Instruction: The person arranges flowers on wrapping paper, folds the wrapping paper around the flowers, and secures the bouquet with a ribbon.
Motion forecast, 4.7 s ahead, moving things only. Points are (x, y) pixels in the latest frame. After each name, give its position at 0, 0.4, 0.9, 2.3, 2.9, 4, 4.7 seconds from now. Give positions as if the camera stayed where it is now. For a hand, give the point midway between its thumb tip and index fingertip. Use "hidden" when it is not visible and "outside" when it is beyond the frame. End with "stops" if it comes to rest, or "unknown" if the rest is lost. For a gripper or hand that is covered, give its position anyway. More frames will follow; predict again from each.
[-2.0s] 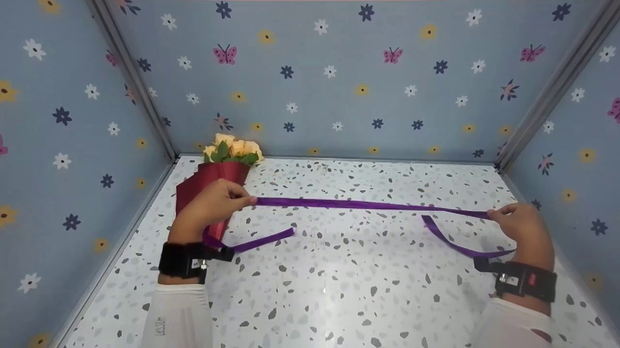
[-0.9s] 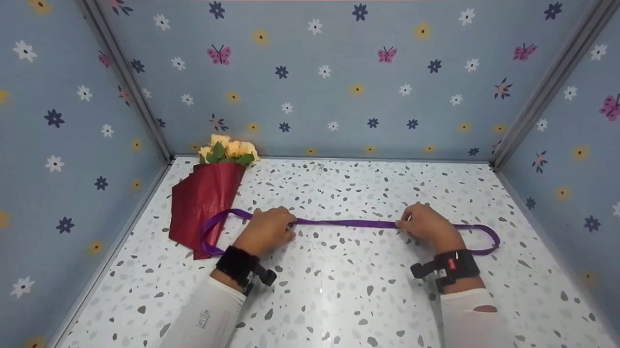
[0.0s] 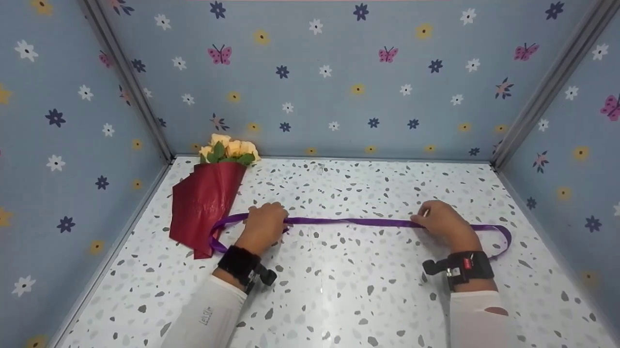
bouquet of yellow roses in red paper: (213, 193) (213, 193) (213, 193) (212, 192) (212, 192) (217, 194) (245, 202)
left hand: (279, 220) (276, 210) (281, 215) (210, 203) (209, 207) (216, 203) (252, 209)
right hand: (408, 216) (410, 223) (410, 223) (411, 222) (409, 219) (282, 225) (263, 224)

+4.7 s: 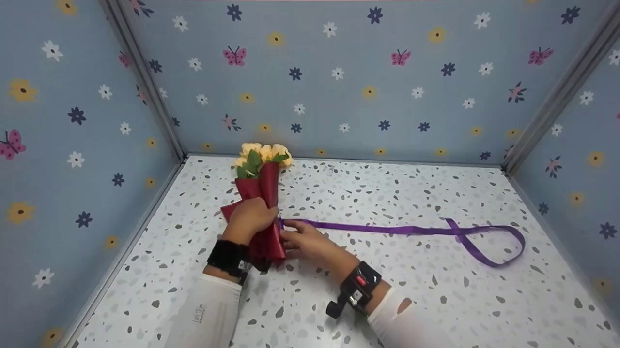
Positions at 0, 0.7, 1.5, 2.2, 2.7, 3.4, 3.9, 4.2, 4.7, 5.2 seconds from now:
bouquet of yellow roses in red paper: (261, 200) (281, 202) (303, 183) (341, 168) (348, 171) (355, 158) (331, 167) (328, 164) (326, 161) (328, 180)
left hand: (264, 209) (277, 210) (273, 184) (297, 171) (299, 175) (330, 173) (323, 169) (320, 169) stops
right hand: (274, 223) (282, 228) (308, 204) (350, 190) (354, 184) (349, 187) (330, 199) (327, 201) (335, 193) (333, 216)

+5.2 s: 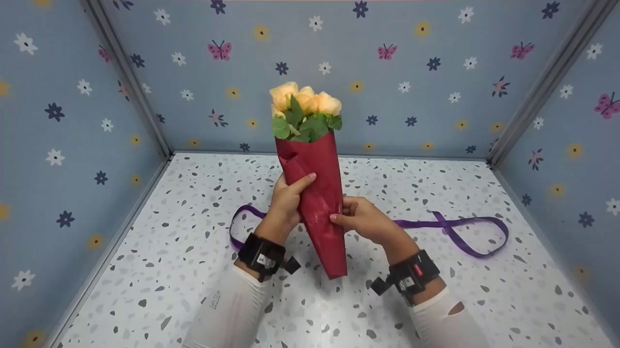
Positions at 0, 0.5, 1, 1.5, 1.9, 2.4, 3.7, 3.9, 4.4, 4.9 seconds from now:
bouquet of yellow roses in red paper: (316, 175) (319, 177) (347, 176) (350, 195) stops
purple ribbon: (399, 224) (399, 224) (399, 224) (399, 224) (325, 223) (326, 220) (367, 222) (367, 222) (369, 216) (369, 213)
left hand: (303, 164) (307, 167) (317, 182) (299, 211) (290, 216) (271, 213) (255, 206) (256, 197) (287, 169) (323, 169)
right hand: (321, 211) (323, 202) (343, 192) (348, 207) (341, 210) (367, 211) (412, 222) (409, 217) (393, 178) (387, 166)

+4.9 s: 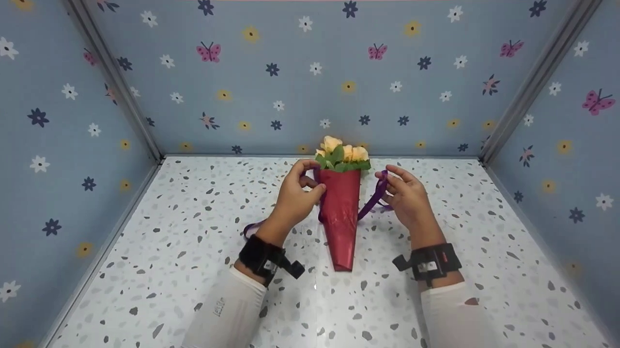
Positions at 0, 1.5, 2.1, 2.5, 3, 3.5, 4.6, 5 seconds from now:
purple ribbon: (360, 216) (362, 214) (352, 212) (343, 205) (342, 206) (342, 205) (340, 209) (338, 209)
left hand: (315, 171) (329, 178) (330, 181) (331, 188) (329, 192) (325, 191) (327, 204) (326, 198)
right hand: (380, 166) (354, 177) (335, 187) (337, 185) (335, 189) (340, 188) (340, 200) (338, 199)

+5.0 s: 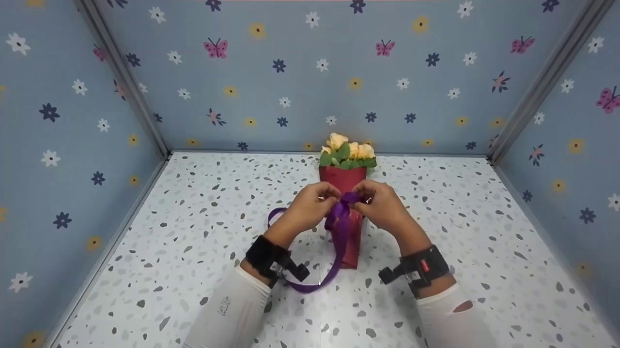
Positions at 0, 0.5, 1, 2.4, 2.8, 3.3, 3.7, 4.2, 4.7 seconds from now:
purple ribbon: (343, 206) (341, 201) (342, 194) (340, 202) (340, 196) (342, 192) (340, 193) (343, 206) (342, 219)
left hand: (331, 195) (332, 192) (316, 173) (327, 204) (322, 196) (315, 189) (313, 191) (297, 196) (280, 205)
right hand: (344, 196) (340, 194) (345, 191) (339, 198) (355, 181) (398, 161) (432, 152) (443, 166) (448, 191)

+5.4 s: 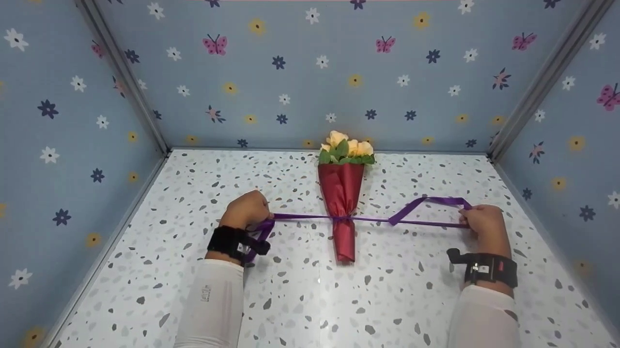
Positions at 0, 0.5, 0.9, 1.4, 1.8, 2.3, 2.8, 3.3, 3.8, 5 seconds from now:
left hand: (263, 214) (256, 215) (254, 214) (274, 194) (312, 211) (313, 212) (310, 218) (303, 216) (291, 196) (320, 191)
right hand: (454, 208) (459, 217) (459, 217) (462, 201) (401, 195) (368, 221) (377, 223) (379, 223) (396, 213) (388, 188)

